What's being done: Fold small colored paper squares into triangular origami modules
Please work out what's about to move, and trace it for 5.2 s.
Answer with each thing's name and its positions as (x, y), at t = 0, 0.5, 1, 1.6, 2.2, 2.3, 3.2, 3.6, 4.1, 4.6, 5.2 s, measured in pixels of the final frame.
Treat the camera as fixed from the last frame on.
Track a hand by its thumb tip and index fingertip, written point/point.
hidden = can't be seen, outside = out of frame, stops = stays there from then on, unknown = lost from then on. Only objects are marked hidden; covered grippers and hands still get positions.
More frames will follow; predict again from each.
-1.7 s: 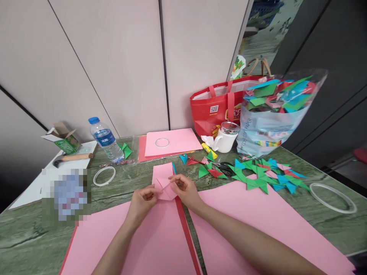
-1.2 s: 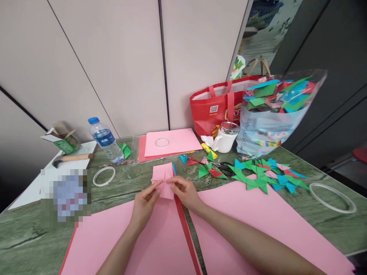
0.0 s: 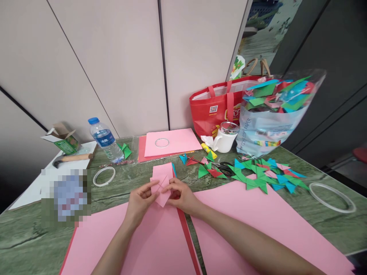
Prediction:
pink paper square folded into a triangular module: (163, 191) (163, 187) (164, 186) (165, 186) (165, 185) (165, 185) (165, 185) (164, 185) (163, 184) (162, 183) (163, 189)
left hand: (161, 192)/(159, 181) (161, 192)/(159, 182) (164, 193)/(162, 182) (165, 195)/(162, 180) (164, 192)/(161, 180) (160, 189)/(161, 180) (164, 193)/(162, 185) (164, 194)/(163, 186) (164, 194)/(162, 186) (161, 192)/(157, 188) (162, 191)/(161, 188)
right hand: (167, 202)/(162, 194) (165, 195)/(167, 195) (168, 188)/(171, 189) (168, 191)/(169, 186) (169, 191)/(170, 186) (169, 191)/(170, 186) (169, 189)/(171, 188) (169, 190)/(167, 188) (169, 189)/(167, 186) (172, 186)/(166, 185) (171, 188)/(170, 179)

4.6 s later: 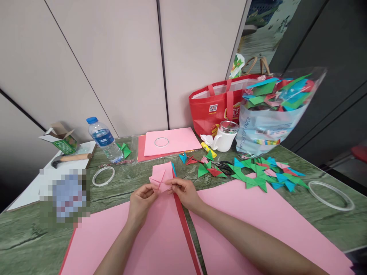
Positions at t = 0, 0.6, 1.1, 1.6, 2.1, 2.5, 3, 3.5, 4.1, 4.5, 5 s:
left hand: (160, 191)/(157, 188) (161, 191)/(161, 188) (159, 188)/(160, 182) (163, 194)/(164, 189) (163, 193)/(163, 191) (164, 192)/(163, 191) (163, 192)/(159, 188) (164, 193)/(159, 190) (164, 194)/(162, 192) (162, 192)/(160, 189) (162, 190)/(158, 180)
right hand: (172, 185)/(165, 185) (171, 188)/(170, 179) (170, 186)/(169, 185) (170, 191)/(168, 189) (168, 190)/(169, 191) (167, 189)/(168, 194) (167, 192)/(171, 190) (166, 192)/(170, 191) (166, 194)/(168, 190) (165, 194)/(167, 191) (167, 193)/(167, 184)

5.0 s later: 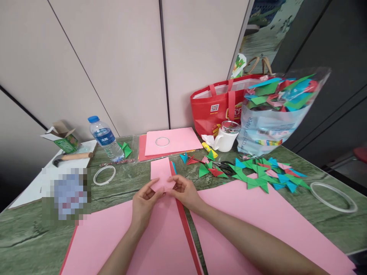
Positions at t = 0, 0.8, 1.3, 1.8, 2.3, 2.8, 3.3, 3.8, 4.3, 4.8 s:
left hand: (163, 190)/(159, 179) (163, 190)/(162, 181) (163, 191)/(164, 187) (165, 190)/(166, 192) (169, 194)/(172, 199) (168, 192)/(173, 195) (164, 190)/(167, 189) (163, 190)/(164, 188) (163, 190)/(164, 191) (162, 186)/(168, 194)
right hand: (168, 193)/(168, 184) (169, 191)/(168, 185) (169, 190)/(168, 185) (169, 189)/(171, 182) (170, 187)/(172, 183) (169, 188)/(166, 185) (166, 193)/(163, 189) (170, 188)/(169, 186) (170, 187)/(171, 189) (169, 189)/(168, 188)

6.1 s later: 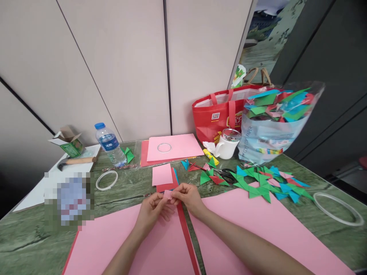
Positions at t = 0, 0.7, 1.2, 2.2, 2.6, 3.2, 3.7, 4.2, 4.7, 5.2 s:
pink paper square folded into a triangular module: (168, 196) (170, 197) (166, 196) (183, 166) stops
small pink paper square: (162, 175) (162, 175) (162, 175) (162, 175) (162, 173) (172, 181) (171, 192) (169, 196) stops
left hand: (169, 198)/(169, 202) (169, 199)/(167, 207) (167, 197)/(165, 205) (149, 196)/(158, 187) (149, 195)/(158, 181) (157, 194)/(157, 183) (163, 195)/(162, 193) (164, 197)/(164, 192) (163, 195)/(164, 194) (162, 194)/(163, 193)
right hand: (172, 193)/(174, 195) (167, 199)/(168, 197) (171, 193)/(173, 197) (178, 185)/(176, 184) (176, 186)/(176, 184) (173, 194)/(174, 181) (171, 196)/(174, 180) (170, 198)/(170, 194) stops

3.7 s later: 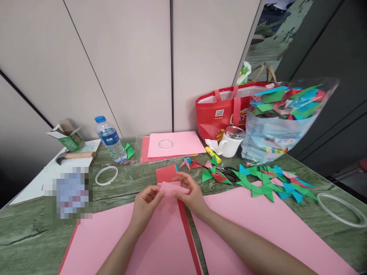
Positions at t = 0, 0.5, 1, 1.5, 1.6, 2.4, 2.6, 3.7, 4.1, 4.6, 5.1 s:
right hand: (173, 193)/(176, 176) (171, 195)/(171, 191) (171, 195)/(171, 191) (171, 194)/(171, 191) (171, 194)/(172, 190) (173, 189)/(175, 190) (173, 189)/(175, 190) (172, 191)/(175, 193) (171, 192)/(175, 195) (170, 195)/(174, 192) (169, 201)/(172, 193)

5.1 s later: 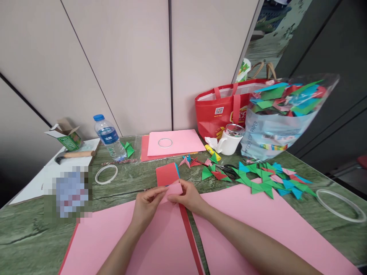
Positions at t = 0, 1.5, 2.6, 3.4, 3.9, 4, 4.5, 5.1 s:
small pink paper square: (173, 190) (166, 194) (162, 192) (165, 187) (165, 187) (165, 187) (166, 188) (168, 188)
left hand: (165, 193)/(169, 190) (163, 192)/(166, 189) (170, 196)/(165, 190) (105, 175)/(88, 178) (103, 175)/(91, 177) (117, 172)/(111, 173) (170, 192)/(170, 185) (171, 194)/(171, 189)
right hand: (169, 198)/(172, 191) (170, 194)/(168, 190) (172, 191)/(169, 188) (174, 188)/(171, 186) (175, 188)/(172, 186) (175, 187)/(172, 185) (176, 187)/(172, 184) (172, 191)/(173, 184)

